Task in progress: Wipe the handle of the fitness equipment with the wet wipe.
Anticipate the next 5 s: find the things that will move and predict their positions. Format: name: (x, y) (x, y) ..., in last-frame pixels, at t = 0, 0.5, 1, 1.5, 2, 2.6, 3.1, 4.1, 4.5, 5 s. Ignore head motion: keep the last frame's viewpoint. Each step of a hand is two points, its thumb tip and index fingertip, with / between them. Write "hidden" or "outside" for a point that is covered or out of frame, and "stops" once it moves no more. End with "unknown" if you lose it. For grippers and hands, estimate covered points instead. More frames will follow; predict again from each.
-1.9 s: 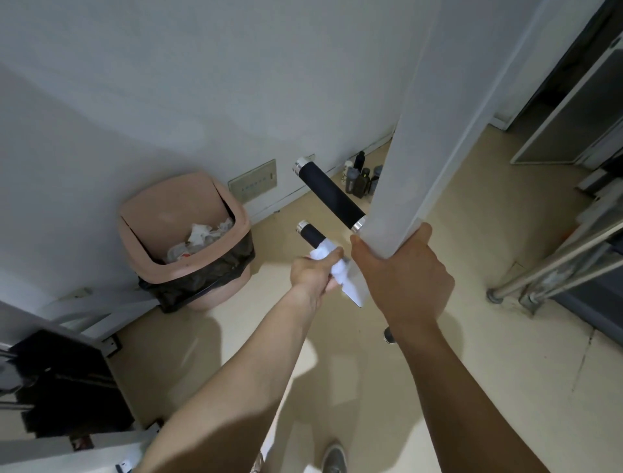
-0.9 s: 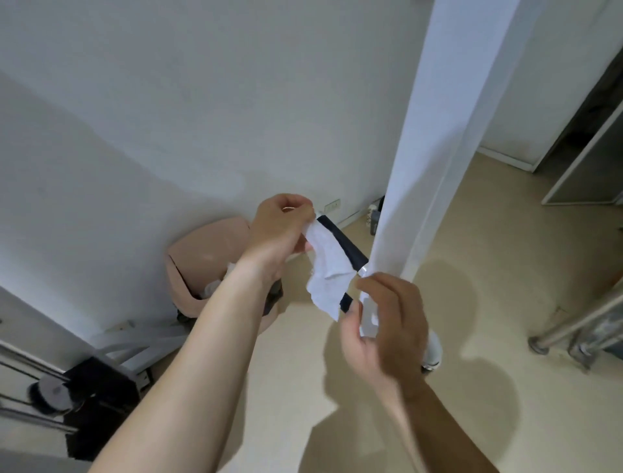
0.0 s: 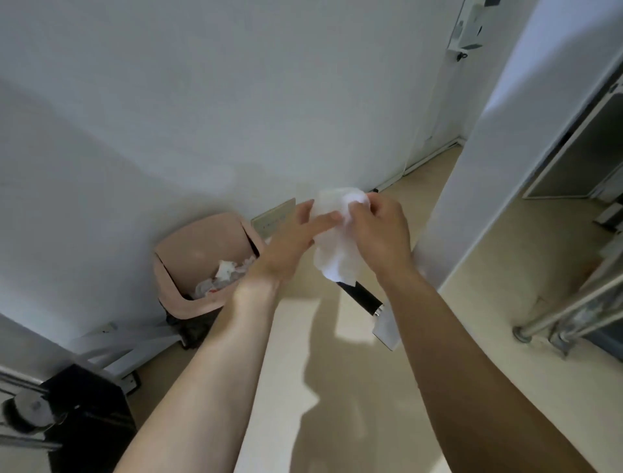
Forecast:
white wet wipe: (337, 234) (335, 253) (332, 225) (344, 222) (353, 213) (331, 224) (344, 239) (372, 245) (364, 230) (371, 233)
white exercise machine arm with black handles: (448, 244) (448, 244) (448, 244) (448, 244) (448, 244) (448, 244) (448, 244) (459, 242) (463, 236) (463, 235)
left hand: (336, 215)/(335, 205) (331, 247)/(337, 240) (342, 238)/(328, 236) (343, 229)/(357, 225) (349, 224)/(374, 214) (339, 228)/(347, 230) (324, 222)/(354, 243) (371, 213)/(364, 224) (399, 232)/(384, 249) (388, 221)/(388, 239)
right hand: (359, 207)/(350, 220) (367, 228)/(373, 206) (357, 221)/(351, 218) (372, 219)/(384, 213) (369, 219)/(383, 195) (338, 237)/(352, 206) (330, 288)/(331, 268) (407, 250)/(442, 245) (412, 246)/(448, 241) (410, 244)/(448, 236)

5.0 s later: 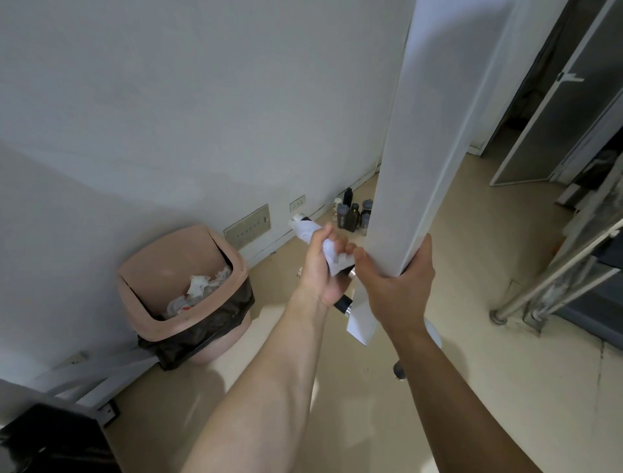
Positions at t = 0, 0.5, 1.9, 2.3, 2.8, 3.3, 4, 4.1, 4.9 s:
white wet wipe: (321, 243) (329, 249) (335, 250) (322, 275) (308, 235) (344, 250) (323, 216) (321, 218) (305, 232)
left hand: (339, 228)/(337, 247) (325, 218)/(328, 231) (300, 222)/(338, 234) (320, 259)/(333, 275) (314, 223)/(310, 228) (344, 258)/(350, 259) (307, 216)/(317, 216) (340, 251)/(352, 254) (298, 232)/(296, 236)

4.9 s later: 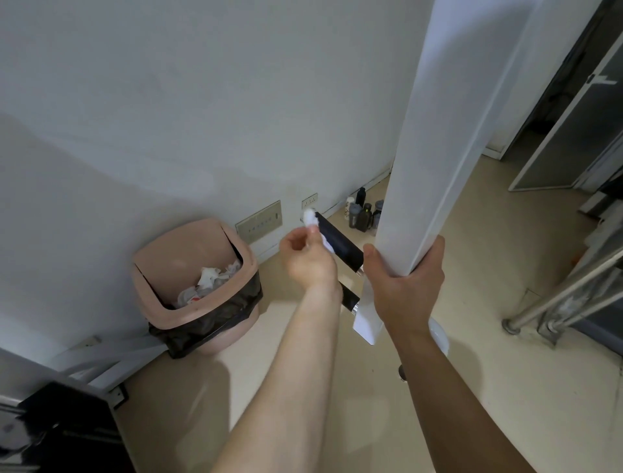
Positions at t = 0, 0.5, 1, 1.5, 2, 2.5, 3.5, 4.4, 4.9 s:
white wet wipe: (315, 228) (349, 271) (345, 251) (351, 260) (326, 228) (338, 228) (432, 290) (313, 227) (308, 235)
white exercise machine arm with black handles: (405, 242) (407, 238) (413, 233) (410, 235) (408, 238) (404, 241) (408, 260) (378, 270) (355, 293)
left hand: (308, 228)/(307, 231) (348, 286)/(360, 268) (354, 267)/(354, 252) (355, 276)/(365, 277) (322, 227)/(327, 235) (332, 219)/(344, 230) (417, 280)/(424, 294) (399, 248)/(385, 276) (386, 258)/(367, 293)
right hand: (363, 248)/(406, 246) (368, 246)/(411, 243) (374, 238)/(415, 238) (372, 240)/(415, 239) (372, 243)/(414, 242) (364, 244)/(408, 245) (443, 283)/(438, 276) (318, 231)/(316, 233) (311, 238)/(313, 240)

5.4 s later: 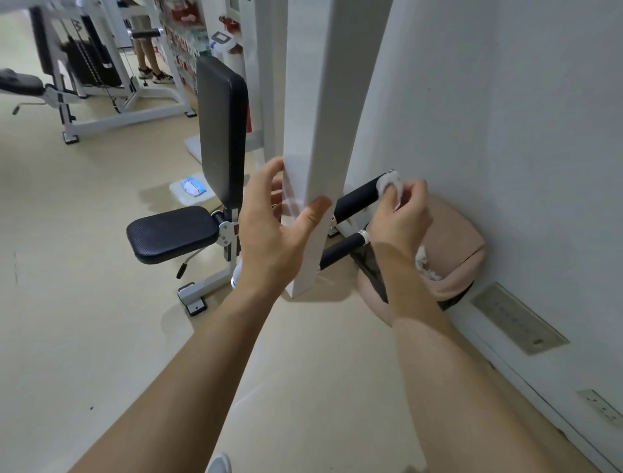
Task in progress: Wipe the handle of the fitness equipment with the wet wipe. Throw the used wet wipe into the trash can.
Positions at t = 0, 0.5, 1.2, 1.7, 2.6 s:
white wet wipe: (389, 184) (385, 206) (381, 195) (486, 290) hidden
white exercise machine arm with black handles: (310, 195) (306, 197) (305, 202) (293, 253) (293, 253)
left hand: (325, 193)/(290, 163) (328, 195)/(291, 164) (339, 253)/(337, 229) (474, 288)/(477, 285) (449, 236)/(450, 242)
right hand: (391, 189)/(391, 195) (385, 206)/(382, 207) (389, 194)/(381, 201) (484, 293)/(484, 284) (483, 253)/(498, 251)

